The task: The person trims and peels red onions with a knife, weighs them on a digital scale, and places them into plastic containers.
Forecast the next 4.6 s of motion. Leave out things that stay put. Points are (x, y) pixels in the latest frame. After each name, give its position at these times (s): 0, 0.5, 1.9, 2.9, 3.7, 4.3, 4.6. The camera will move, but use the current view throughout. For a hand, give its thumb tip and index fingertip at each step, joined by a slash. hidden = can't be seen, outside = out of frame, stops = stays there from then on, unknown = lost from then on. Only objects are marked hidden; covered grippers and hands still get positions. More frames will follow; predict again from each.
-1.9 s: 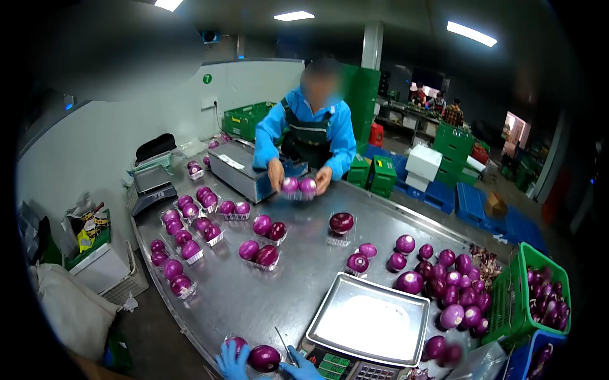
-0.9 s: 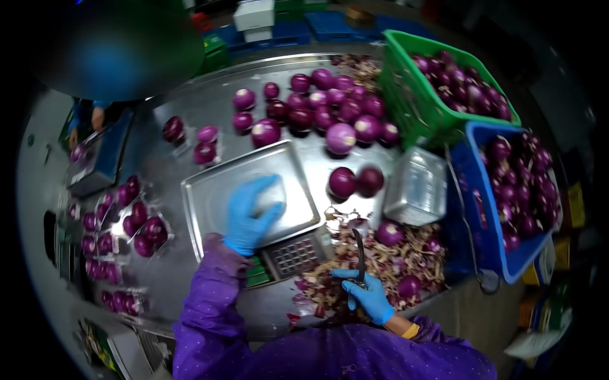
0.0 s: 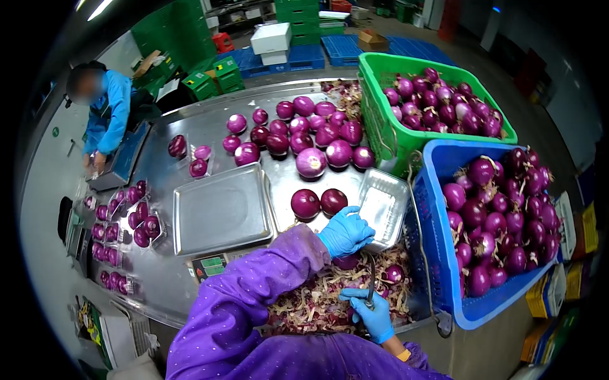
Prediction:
curved knife: (371, 280) (375, 278) (345, 277) (322, 286) (290, 270) (280, 275) (282, 276)
clear plastic tray: (383, 206) (241, 186) (230, 209) (230, 209) (222, 206) (160, 284) (155, 255)
large light purple onion: (311, 162) (311, 162) (211, 191) (206, 210) (209, 198) (150, 280) (149, 254)
left hand: (366, 241)/(370, 235) (251, 201)/(249, 195) (219, 202)/(206, 171) (196, 218)/(189, 181) (215, 213)/(208, 179) (152, 273)/(141, 283) (153, 248)/(142, 268)
right hand: (352, 299)/(347, 291) (350, 293)/(345, 287) (328, 297)/(323, 290) (303, 306)/(299, 298) (279, 292)/(275, 286) (269, 297)/(269, 292) (270, 296)/(270, 291)

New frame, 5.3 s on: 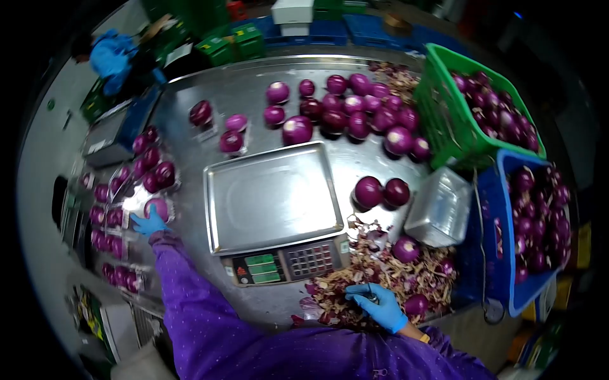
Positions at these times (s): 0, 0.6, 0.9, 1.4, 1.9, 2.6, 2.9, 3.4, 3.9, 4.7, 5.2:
curved knife: (370, 290) (446, 293) (446, 288) (472, 290) (447, 274) (445, 275) (439, 279) (433, 288) (436, 285) (452, 261) (346, 207)
clear plastic tray: (442, 206) (442, 206) (448, 205) (432, 167) (284, 208) stops
dark red onion: (368, 192) (368, 192) (368, 192) (368, 192) (368, 192) (286, 185) (264, 199) (270, 202) stops
dark red onion: (396, 192) (396, 192) (396, 192) (396, 192) (396, 192) (396, 192) (396, 192) (396, 192) (396, 192) (400, 192) (271, 235)
left hand: (151, 206)/(130, 218) (430, 238)/(431, 229) (436, 237)/(437, 230) (432, 211)/(437, 206) (384, 220)/(394, 178) (307, 202)/(282, 162) (277, 206)/(254, 173) (176, 238)/(139, 217) (264, 200)/(242, 167) (408, 191)/(389, 175) (283, 233)/(253, 202)
right hand: (356, 298)/(350, 288) (427, 304)/(421, 297) (427, 305)/(422, 297) (448, 298)/(441, 291) (430, 288)/(423, 282) (423, 293)/(415, 287) (414, 300)/(407, 294) (406, 308)/(399, 302) (409, 303)/(403, 297) (429, 280)/(424, 270) (324, 251)/(328, 207)

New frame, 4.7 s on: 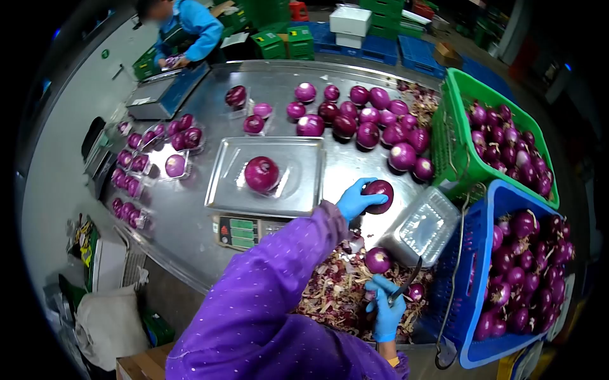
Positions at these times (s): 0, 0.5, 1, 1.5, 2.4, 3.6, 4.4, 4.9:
curved knife: (410, 278) (303, 182) (254, 163) (223, 192) (184, 233) (408, 314) (419, 314) (401, 330)
clear plastic tray: (266, 182) (266, 182) (245, 180) (256, 182) (170, 249) (167, 203) stops
dark red onion: (262, 174) (261, 175) (260, 176) (263, 175) (180, 245) (174, 201) stops
dark red onion: (378, 197) (252, 177) (242, 163) (244, 161) (160, 249) (158, 203) stops
clear plastic tray: (424, 225) (424, 225) (424, 225) (424, 225) (424, 225) (429, 225) (320, 177) (333, 185)
left hand: (385, 197)/(375, 181) (244, 184)/(236, 160) (224, 155)/(228, 155) (239, 156)/(236, 147) (176, 252)/(150, 241) (405, 255)/(411, 250) (324, 199)/(327, 198) (339, 211)/(334, 212)
right hand: (379, 288)/(379, 278) (275, 213)/(292, 180) (255, 185)/(258, 161) (281, 175)/(297, 165) (181, 246)/(193, 231) (386, 318)/(384, 306) (397, 321)/(395, 307) (391, 326)/(391, 312)

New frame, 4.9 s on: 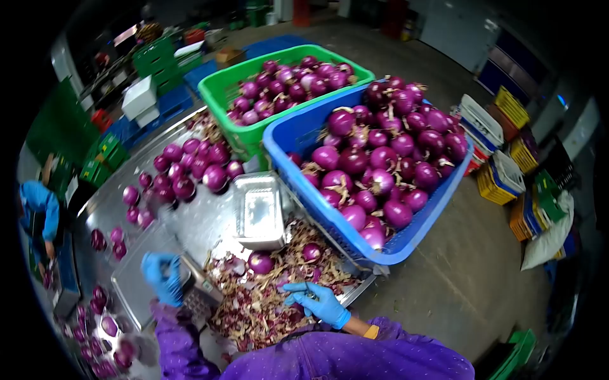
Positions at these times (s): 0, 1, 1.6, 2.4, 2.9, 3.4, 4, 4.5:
curved knife: (309, 291) hidden hidden (265, 281) (273, 288) (321, 291) (291, 292) (272, 270)
clear plastic tray: (158, 249) hidden (149, 284) stops
large light purple onion: hidden (483, 139) (353, 180) (258, 295) (269, 298) (257, 308) stops
left hand: (174, 261)/(170, 264) (458, 160)/(472, 139) (357, 200)/(337, 151) (227, 279)/(257, 270) (241, 284)/(268, 280) (229, 294)/(259, 284) (251, 319)/(241, 283) (278, 325)/(229, 283)
right hand: (295, 296)/(286, 287) (319, 307)/(315, 304) (329, 300)/(322, 293) (294, 295)/(291, 284) (297, 302)/(299, 291) (313, 295)/(314, 290) (294, 298)/(293, 291) (267, 301)/(255, 282)

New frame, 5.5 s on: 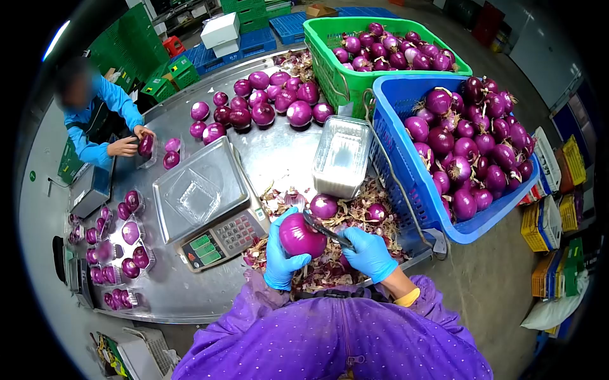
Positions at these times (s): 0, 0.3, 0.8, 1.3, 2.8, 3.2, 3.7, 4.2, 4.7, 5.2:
curved knife: (324, 230) (309, 231) (342, 229) hidden hidden (326, 212) (346, 221) (338, 239) (294, 230) (341, 233)
large light purple onion: (302, 237) (297, 237) (274, 241) (190, 192) stops
deep red onion: hidden hidden hidden hidden (380, 176) (322, 218) (316, 231) (291, 228) (283, 234) (274, 241)
left hand: (310, 256)/(292, 211) (282, 242)/(295, 214) (251, 234)/(268, 221) (199, 200)/(182, 174) (387, 197)/(371, 153) (325, 234)/(318, 196) (327, 256)/(303, 203) (303, 241)/(284, 209) unknown
right hand: (343, 245)/(340, 237) (337, 243)/(332, 234) (340, 238)/(336, 232) (331, 263)/(330, 258) (378, 252)/(376, 245) (347, 233)/(345, 222) (331, 237)/(331, 215) (331, 241)/(326, 232) (323, 244)/(317, 231) (344, 246)/(343, 241)

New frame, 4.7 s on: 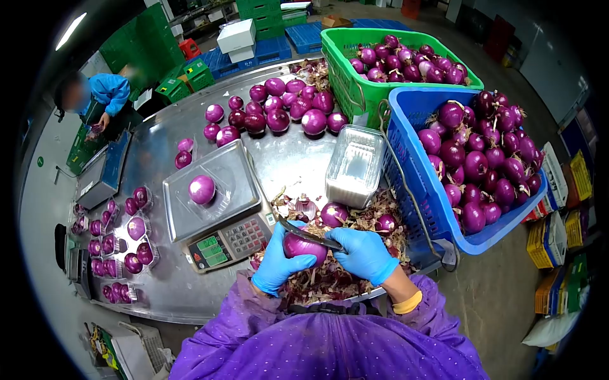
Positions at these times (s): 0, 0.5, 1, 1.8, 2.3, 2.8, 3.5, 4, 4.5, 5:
curved knife: (306, 235) (351, 241) (323, 228) (329, 243) (277, 206) (224, 191) (284, 218) (205, 210) (222, 175) (177, 201)
clear plastic tray: (206, 193) (206, 193) (206, 193) (206, 193) (206, 193) (206, 193) (206, 193) (207, 195) (217, 194) (177, 222)
large light purple onion: (202, 189) (202, 189) (202, 189) (202, 189) (202, 189) (202, 189) (201, 187) (205, 188) (206, 185) (167, 212)
deep red onion: (295, 238) (286, 244) (292, 260) (203, 198) (205, 192) (206, 192) (207, 196) (198, 195) (215, 196) (172, 232)
right hand: (334, 250)/(329, 237) (354, 254)/(353, 249) (313, 253)/(313, 249) (321, 263)/(321, 263) (272, 233)/(271, 229) (212, 195)/(218, 197) (279, 239)/(279, 231) (206, 200)/(207, 174) (217, 193)/(230, 180) (181, 230)/(181, 209)

